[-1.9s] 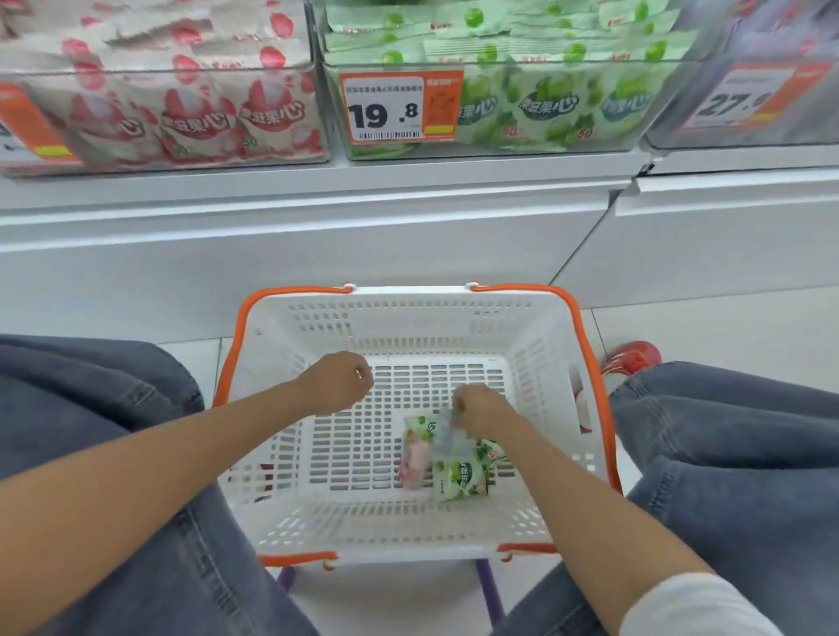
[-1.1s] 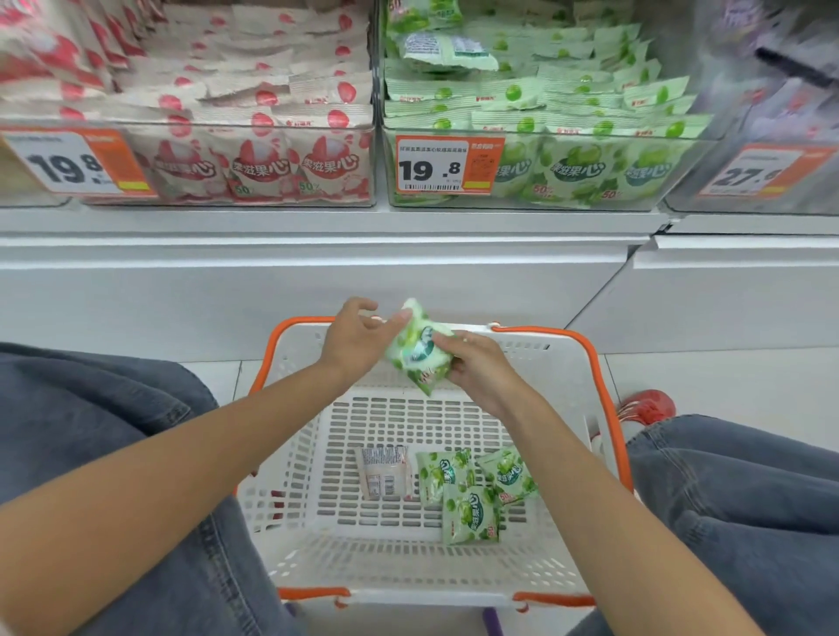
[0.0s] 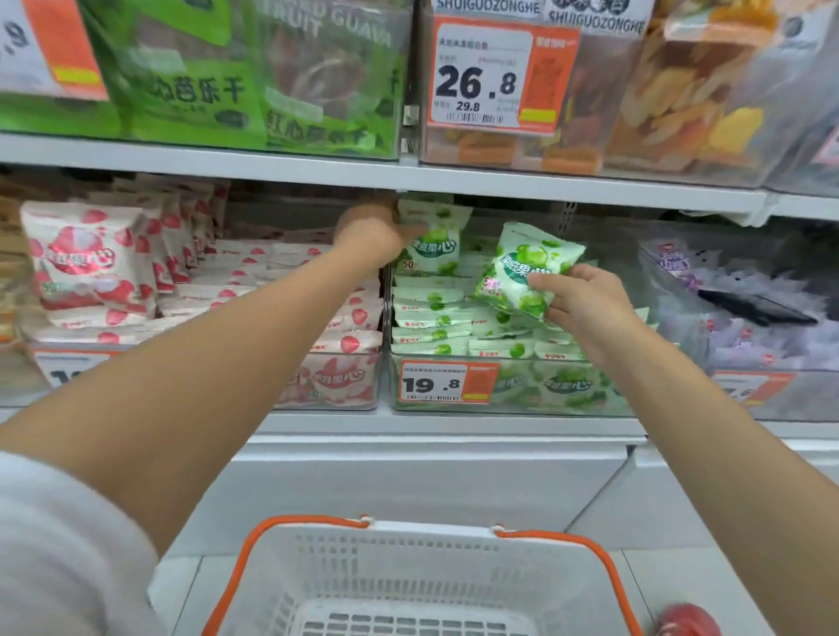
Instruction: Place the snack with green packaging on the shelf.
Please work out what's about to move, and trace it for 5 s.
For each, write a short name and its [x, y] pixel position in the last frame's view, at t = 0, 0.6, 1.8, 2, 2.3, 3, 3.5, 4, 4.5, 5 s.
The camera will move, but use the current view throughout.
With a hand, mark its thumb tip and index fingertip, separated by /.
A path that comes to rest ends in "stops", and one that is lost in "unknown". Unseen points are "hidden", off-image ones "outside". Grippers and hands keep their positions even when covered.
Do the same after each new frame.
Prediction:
green snack packet: [527, 270] [432, 239] [428, 244] [432, 247] [425, 248] [426, 251] [428, 249] [426, 250] [424, 229] [424, 229]
green snack packet: [431, 240] [416, 203] [418, 204] [418, 204] [418, 204] [418, 204] [418, 204] [418, 204] hidden hidden
left hand: [432, 222]/[394, 217] [387, 214]/[384, 248] [401, 234]/[388, 235] [404, 236]/[393, 239] [407, 226]/[398, 243] [408, 229]/[401, 243] [409, 224]/[399, 248] [409, 222]/[387, 234] [414, 527]/[404, 544] outside
right hand: [523, 276]/[544, 268] [431, 240]/[458, 232] [434, 238]/[452, 240] [434, 245]/[459, 241] [437, 236]/[453, 236] [452, 244]/[451, 247] [435, 250]/[447, 245] [448, 262]/[463, 241] [458, 529]/[447, 529] outside

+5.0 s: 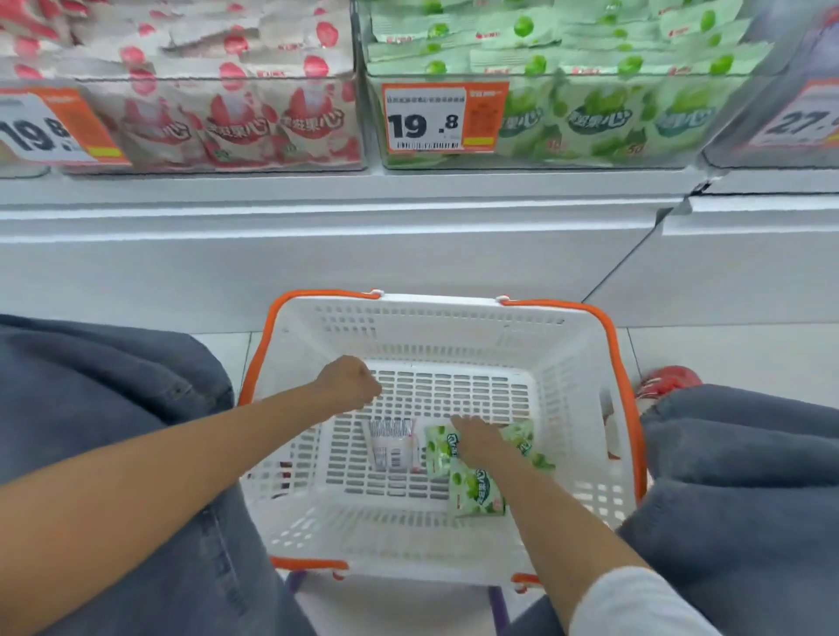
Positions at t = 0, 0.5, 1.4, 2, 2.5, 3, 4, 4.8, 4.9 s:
green snack packet: [443, 449] [440, 361] outside outside outside outside stops
green snack packet: [523, 443] [523, 443] hidden hidden hidden hidden [508, 445] [452, 234] [466, 202]
left hand: [373, 388]/[369, 399] [398, 344]/[375, 376] outside outside outside outside [381, 395]/[381, 406] [443, 188]/[435, 230] [441, 140]/[436, 208]
right hand: [472, 444]/[458, 422] [451, 362]/[460, 363] outside outside outside outside [521, 440]/[523, 405] [463, 174]/[469, 202] [487, 121]/[483, 175]

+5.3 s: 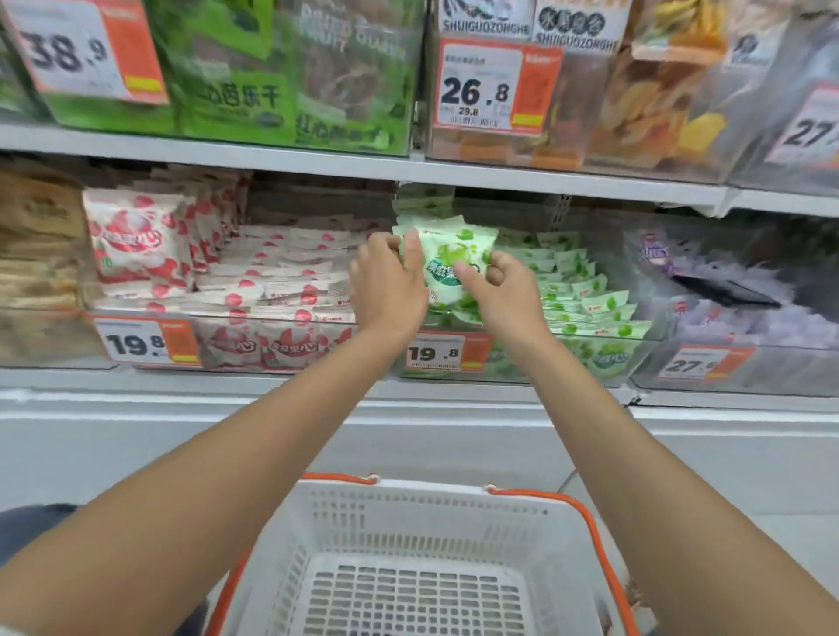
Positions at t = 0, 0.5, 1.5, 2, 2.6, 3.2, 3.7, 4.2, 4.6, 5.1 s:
green snack packet: [448, 266] [437, 245] [427, 222] stops
green snack packet: outside outside outside outside [442, 582] [451, 257] [434, 258] [435, 256] [433, 259] [436, 267]
left hand: [407, 228]/[401, 249] [406, 242]/[407, 247] [407, 364]/[405, 371] [355, 605]/[351, 619] [409, 527]/[390, 574] [423, 246]/[394, 239] [426, 239]/[393, 241] [430, 233]/[408, 230] [429, 223]/[396, 208] [426, 224]/[383, 205]
right hand: [456, 259]/[481, 252] [447, 247]/[474, 233] [455, 377]/[448, 376] outside [440, 580]/[445, 579] [454, 256]/[461, 246] [441, 268]/[466, 253] [443, 252]/[480, 238] [449, 234]/[475, 222] [467, 211]/[470, 220]

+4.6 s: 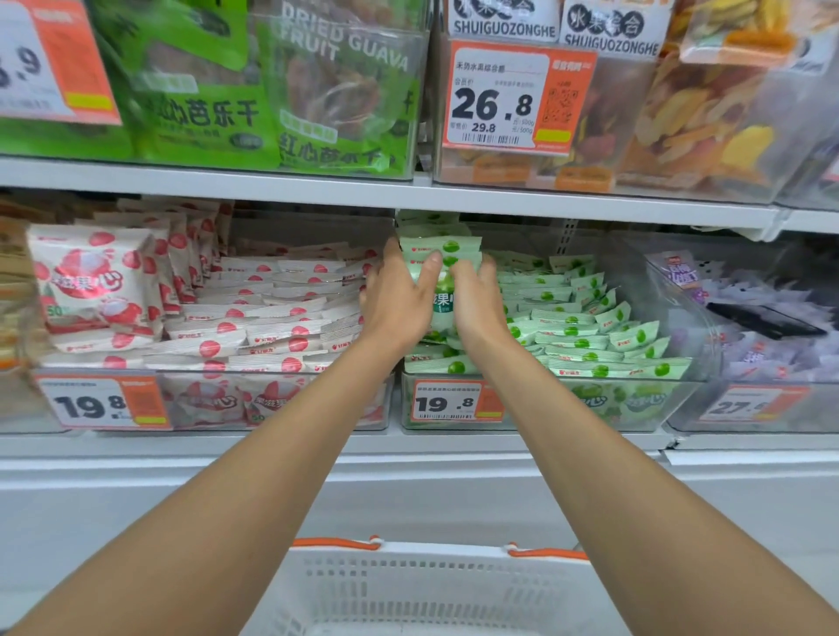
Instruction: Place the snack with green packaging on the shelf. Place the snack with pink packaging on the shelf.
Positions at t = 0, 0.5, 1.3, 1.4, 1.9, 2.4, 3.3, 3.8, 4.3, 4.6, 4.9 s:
pink snack packet: outside outside outside outside outside outside [279, 454] [87, 339] [70, 289] [88, 296] [83, 298]
left hand: [435, 253]/[396, 235] [432, 254]/[382, 232] [428, 257]/[378, 232] [424, 268]/[384, 242] [380, 572]/[381, 585] outside [275, 409]/[289, 439] [61, 262]/[63, 347] [15, 251]/[54, 273] [11, 249]/[73, 290] [24, 244]/[63, 307]
right hand: [459, 264]/[485, 249] [479, 238]/[479, 247] [480, 275]/[491, 269] [480, 296]/[491, 280] [444, 573]/[433, 569] outside [290, 405]/[296, 448] [119, 285]/[145, 342] [82, 262]/[156, 237] [147, 219]/[201, 232] [111, 203]/[117, 246]

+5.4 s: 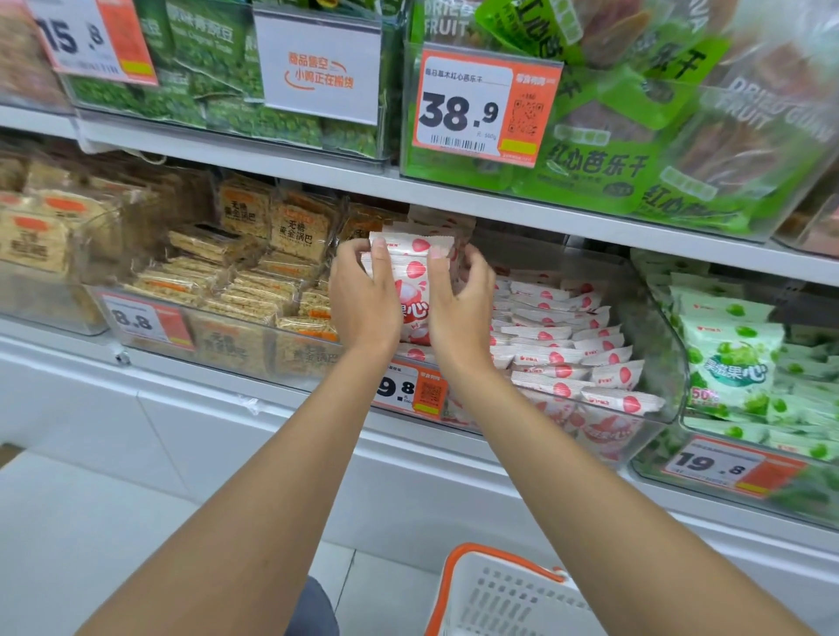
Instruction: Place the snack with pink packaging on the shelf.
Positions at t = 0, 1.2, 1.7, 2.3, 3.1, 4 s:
left hand: [376, 236]/[374, 250] [371, 261]/[379, 274] [374, 265]/[377, 275] [372, 275]/[381, 271] [382, 266]/[386, 281] [382, 274]/[362, 246]
right hand: [433, 248]/[460, 245] [428, 264]/[455, 258] [437, 277]/[461, 267] [446, 274]/[416, 296] [434, 293]/[425, 298] [417, 315]/[429, 282]

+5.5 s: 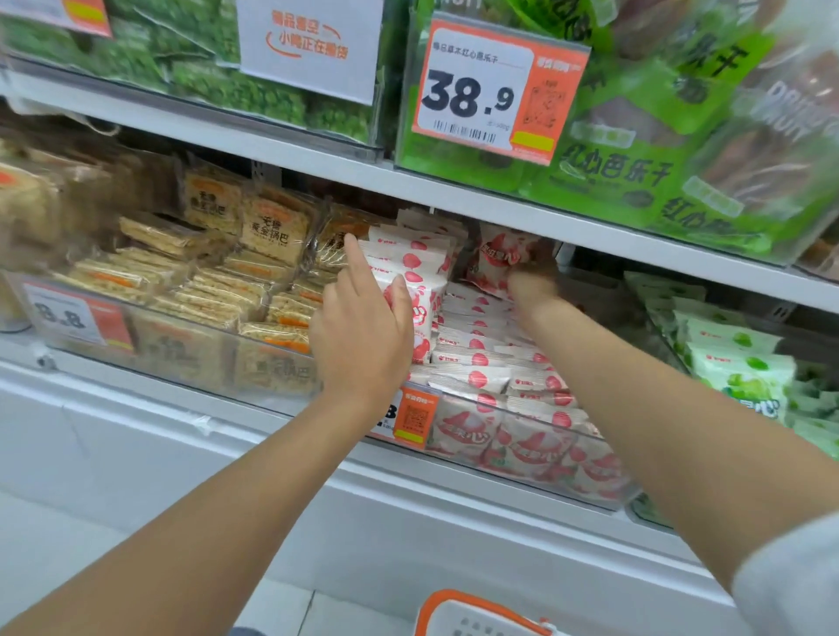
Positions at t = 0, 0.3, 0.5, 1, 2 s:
left hand: [398, 277]/[343, 235] [399, 277]/[345, 238] [399, 278]/[346, 238] [395, 280]/[348, 239] [375, 283]/[331, 237]

